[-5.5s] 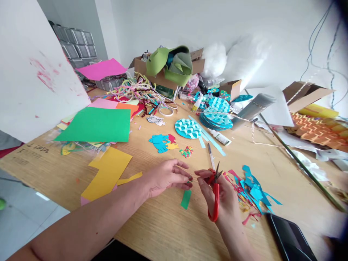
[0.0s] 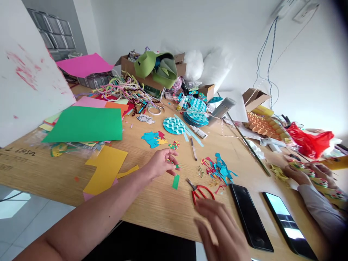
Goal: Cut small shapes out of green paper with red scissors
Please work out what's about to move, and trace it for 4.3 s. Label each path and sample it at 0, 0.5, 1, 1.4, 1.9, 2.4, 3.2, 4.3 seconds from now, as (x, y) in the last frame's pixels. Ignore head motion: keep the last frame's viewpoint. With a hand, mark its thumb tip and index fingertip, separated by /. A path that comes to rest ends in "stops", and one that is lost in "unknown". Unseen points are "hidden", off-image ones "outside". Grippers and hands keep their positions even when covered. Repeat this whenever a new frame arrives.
red-handled scissors: (198, 191) (200, 192) (202, 156) (192, 160) (198, 161) (188, 170) stops
small green paper piece: (177, 167) (177, 168) (177, 168) (176, 167) (178, 153) (177, 154) (178, 156) (179, 156)
left hand: (178, 167)/(178, 155) (178, 169)/(179, 157) (180, 168)/(180, 151) (179, 168)/(179, 151) (179, 154)/(175, 157) stops
right hand: (200, 224)/(197, 211) (208, 200)/(205, 203) (188, 158)/(194, 162) (178, 164)/(184, 164) (193, 158)/(189, 166) (182, 171)/(188, 179) (185, 172)/(187, 181) (181, 172)/(185, 180)

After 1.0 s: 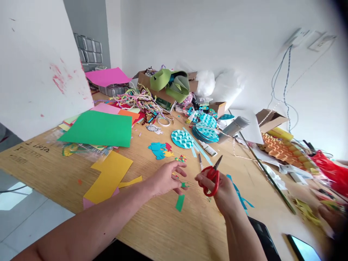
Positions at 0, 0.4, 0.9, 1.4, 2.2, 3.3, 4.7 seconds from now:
red-handled scissors: (213, 176) (200, 180) (207, 182) (196, 190) (198, 192) (196, 191) (195, 191)
small green paper piece: (183, 186) (182, 184) (186, 169) (184, 170) (185, 173) stops
left hand: (186, 186)/(187, 167) (185, 187)/(186, 167) (187, 171)/(182, 173) (187, 171)/(183, 172) (186, 173)/(182, 176) stops
right hand: (197, 176)/(202, 182) (185, 181)/(191, 183) (202, 177)/(197, 186) (189, 191)/(194, 202) (192, 193)/(194, 204) (188, 192)/(191, 202) (187, 192)/(189, 201)

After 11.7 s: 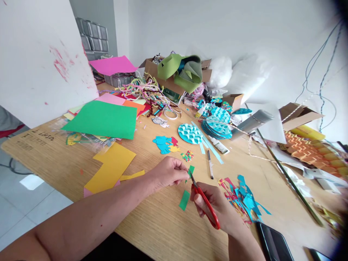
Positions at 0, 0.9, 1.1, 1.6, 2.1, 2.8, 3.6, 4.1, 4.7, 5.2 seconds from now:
small green paper piece: (191, 170) (194, 172) (195, 172) (194, 175) (198, 169) (195, 171) (195, 176) (195, 176) (194, 177) (190, 173)
left hand: (192, 177)/(186, 176) (193, 176)/(188, 176) (192, 176)/(187, 175) (192, 178)/(187, 177) (193, 167)/(190, 172) (193, 174)/(189, 175) stops
right hand: (192, 196)/(196, 205) (193, 197)/(198, 206) (193, 197)/(197, 205) (193, 197)/(198, 205) (192, 187)/(194, 199) (190, 188)/(193, 200) (192, 192)/(194, 202) stops

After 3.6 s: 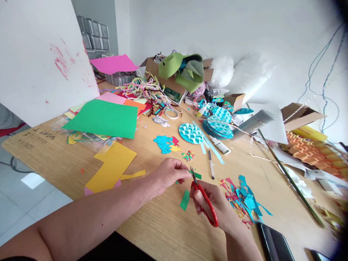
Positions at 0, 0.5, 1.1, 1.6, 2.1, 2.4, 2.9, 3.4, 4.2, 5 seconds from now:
small green paper piece: (196, 175) (196, 176) (195, 177) (191, 173) (192, 170) (192, 171) stops

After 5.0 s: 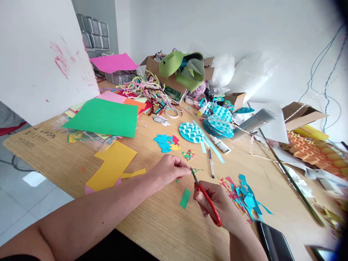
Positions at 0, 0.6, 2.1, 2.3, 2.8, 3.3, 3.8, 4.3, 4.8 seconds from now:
red-handled scissors: (203, 193) (209, 186) (219, 182) (212, 183) (211, 185) (215, 185) (198, 192) (197, 190) (198, 189)
small green paper piece: (193, 171) (187, 171) (192, 173) (191, 172) (192, 181) (192, 187) (187, 159) (188, 162) (190, 166)
left hand: (193, 172)/(190, 173) (192, 169)/(188, 171) (194, 174)/(190, 173) (196, 176)/(188, 173) (196, 173)/(196, 169) (195, 187)/(194, 187) (190, 165)/(184, 164) (192, 165)/(187, 166) (193, 169)/(189, 170)
right hand: (194, 193)/(200, 202) (193, 183)/(202, 194) (201, 175)/(202, 176) (193, 180)/(198, 176) (195, 185)/(197, 182) (197, 180)/(200, 177) (185, 188)/(190, 201) (183, 185)/(189, 198) (187, 181)/(186, 193)

